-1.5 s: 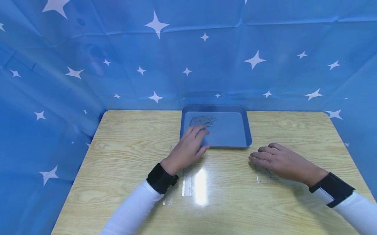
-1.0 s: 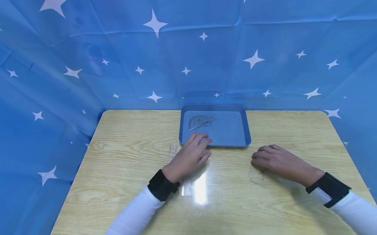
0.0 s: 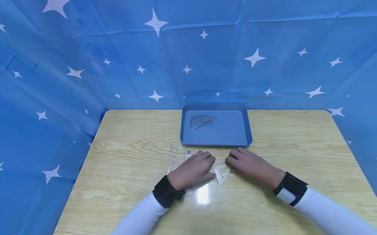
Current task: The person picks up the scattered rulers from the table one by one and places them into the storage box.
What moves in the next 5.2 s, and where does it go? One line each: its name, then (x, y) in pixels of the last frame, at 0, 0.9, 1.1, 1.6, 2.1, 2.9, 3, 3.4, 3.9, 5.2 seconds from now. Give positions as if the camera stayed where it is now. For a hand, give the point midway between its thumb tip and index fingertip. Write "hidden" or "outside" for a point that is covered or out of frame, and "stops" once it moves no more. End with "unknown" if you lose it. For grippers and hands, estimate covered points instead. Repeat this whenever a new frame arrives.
clear triangular set square: (221, 172) (212, 163) (212, 162) (213, 162) (212, 163) (210, 160) (210, 153) (210, 134) (205, 120) (202, 120)
left hand: (213, 169) (206, 164) (206, 161) (206, 163) (205, 165) (206, 151) (205, 147) (204, 134) (201, 121) (197, 117)
right hand: (227, 165) (219, 158) (220, 159) (223, 159) (224, 159) (221, 155) (221, 152) (218, 136) (213, 120) (209, 115)

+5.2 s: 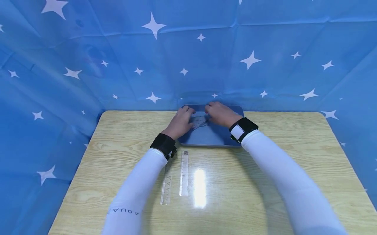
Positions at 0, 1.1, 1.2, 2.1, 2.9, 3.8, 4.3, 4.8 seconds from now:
short clear straight ruler: (184, 173) (184, 173) (184, 173) (186, 173) (193, 170) (203, 173) (204, 165) (212, 141)
left hand: (194, 118) (178, 136) (177, 140) (184, 168) (189, 176) (193, 173) (195, 164) (203, 146)
right hand: (206, 117) (194, 141) (191, 147) (192, 166) (206, 167) (213, 171) (214, 161) (222, 139)

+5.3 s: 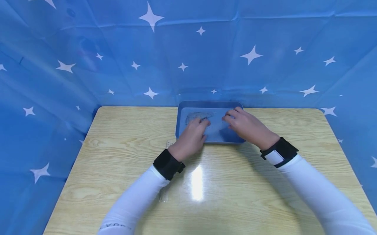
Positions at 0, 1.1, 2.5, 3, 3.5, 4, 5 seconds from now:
short clear straight ruler: (217, 126) (218, 118) (217, 122) stops
clear stencil ruler with shape cutouts: (165, 187) (165, 187) (165, 187) (165, 187) (165, 172) (171, 165) (190, 173)
left hand: (207, 130) (211, 122) (201, 113) (174, 123) (168, 160) (172, 169) (182, 174)
right hand: (226, 124) (223, 112) (212, 112) (193, 128) (182, 147) (179, 156) (207, 163)

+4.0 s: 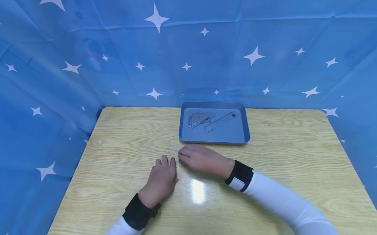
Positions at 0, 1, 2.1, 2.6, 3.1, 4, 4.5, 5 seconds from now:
clear stencil ruler with shape cutouts: (176, 163) (194, 171) (198, 169) (207, 154) (213, 134) (211, 136) stops
left hand: (175, 169) (185, 173) (186, 165) (187, 154) (193, 135) (195, 134) stops
right hand: (182, 156) (209, 163) (210, 164) (221, 150) (225, 135) stops

